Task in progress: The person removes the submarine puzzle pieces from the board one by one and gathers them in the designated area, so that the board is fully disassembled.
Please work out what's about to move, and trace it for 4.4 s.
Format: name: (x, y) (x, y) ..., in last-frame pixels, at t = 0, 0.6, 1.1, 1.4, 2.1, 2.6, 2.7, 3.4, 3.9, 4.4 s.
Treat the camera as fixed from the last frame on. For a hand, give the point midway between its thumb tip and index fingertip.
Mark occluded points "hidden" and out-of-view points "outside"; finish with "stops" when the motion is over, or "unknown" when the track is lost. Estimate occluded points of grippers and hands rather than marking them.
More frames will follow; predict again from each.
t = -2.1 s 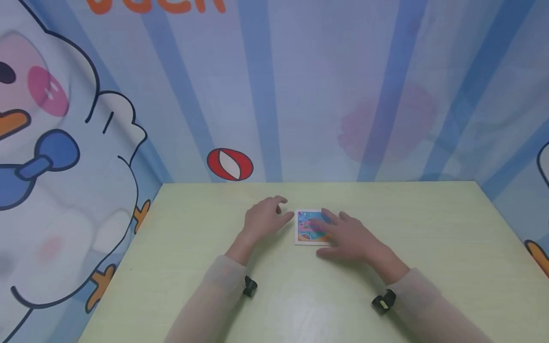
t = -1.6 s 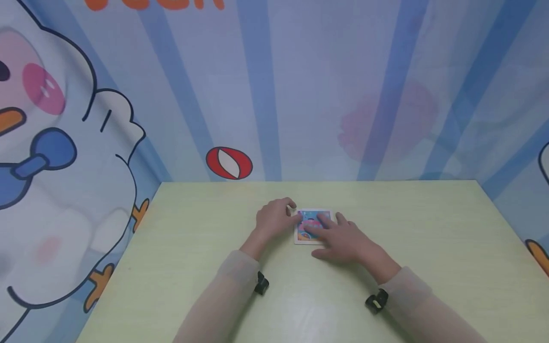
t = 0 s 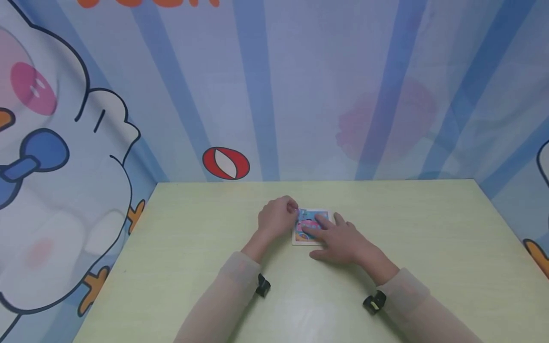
blue corner puzzle piece with colorful spot: (301, 214) (274, 212) (249, 214) stops
left hand: (294, 207) (270, 203) (247, 205) (244, 207) (250, 204) (269, 200) (273, 200) (299, 211) (302, 215) (302, 215)

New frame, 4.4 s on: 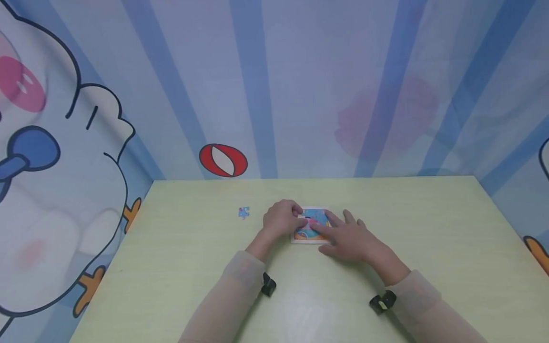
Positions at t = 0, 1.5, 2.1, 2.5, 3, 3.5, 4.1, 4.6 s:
blue edge puzzle piece with dark mark: (310, 213) (303, 207) (266, 204) (260, 208) stops
left hand: (301, 213) (294, 204) (260, 203) (252, 206) (250, 206) (251, 205) (272, 203) (301, 209)

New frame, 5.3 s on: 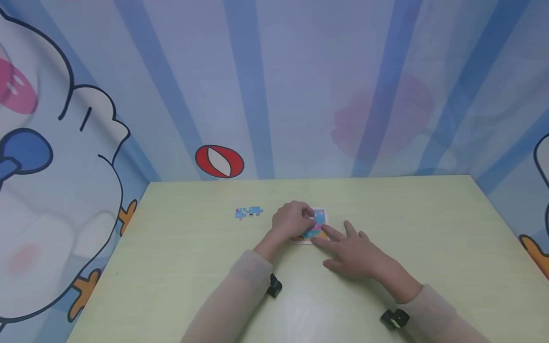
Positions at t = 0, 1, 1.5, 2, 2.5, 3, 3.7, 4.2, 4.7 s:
blue corner puzzle piece: (319, 215) (320, 214) (319, 213) (293, 209) (269, 207) stops
left hand: (310, 215) (312, 212) (311, 210) (289, 207) (266, 204) (263, 206) (267, 201) (286, 213) (292, 220)

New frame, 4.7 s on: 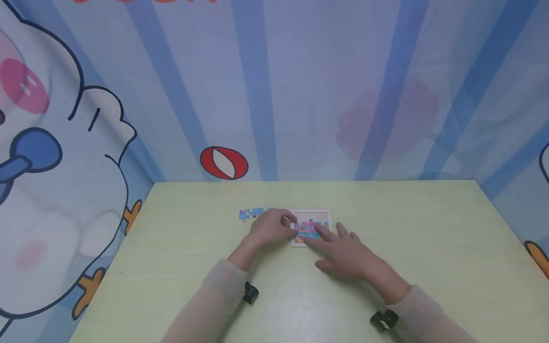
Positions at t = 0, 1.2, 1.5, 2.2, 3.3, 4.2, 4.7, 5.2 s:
pink and blue submarine tail puzzle piece: (300, 227) (301, 226) (300, 224) (259, 223) (244, 225) stops
left hand: (295, 222) (295, 221) (294, 217) (255, 214) (241, 217) (271, 212) (299, 218) (306, 222)

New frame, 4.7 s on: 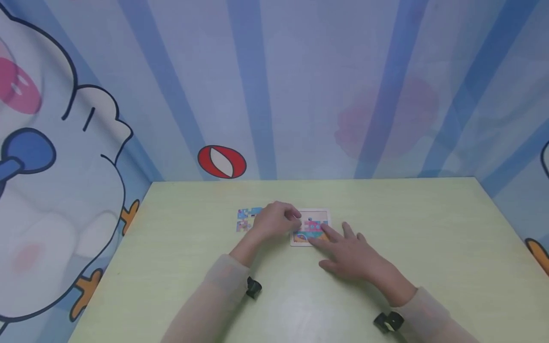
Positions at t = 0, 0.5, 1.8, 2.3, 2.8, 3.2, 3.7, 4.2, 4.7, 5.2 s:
pink submarine body puzzle piece: (311, 226) (311, 226) (312, 224) (299, 221) (268, 224) (257, 226) stops
left hand: (298, 217) (305, 221) (306, 217) (293, 213) (265, 213) (256, 217) (255, 215) (259, 212) (279, 212) (303, 215)

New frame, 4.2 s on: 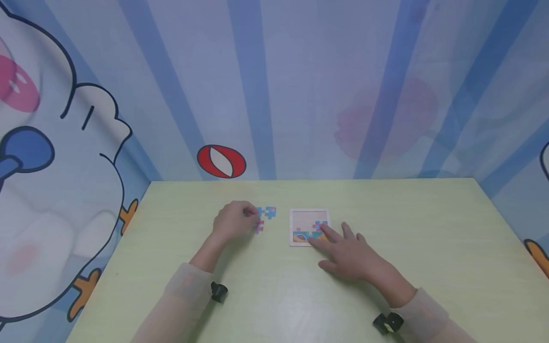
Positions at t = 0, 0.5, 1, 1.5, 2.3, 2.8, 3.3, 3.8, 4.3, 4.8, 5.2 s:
blue and pink submarine nose puzzle piece: (319, 225) (319, 225) (319, 225) (319, 225) (321, 225) (322, 225) (307, 222) (278, 220) (271, 225) (271, 225) (275, 228)
left hand: (259, 212) (279, 212) (303, 215) (314, 222) (314, 223) (316, 219) (301, 214) (275, 213) (267, 217) (268, 217) (276, 217)

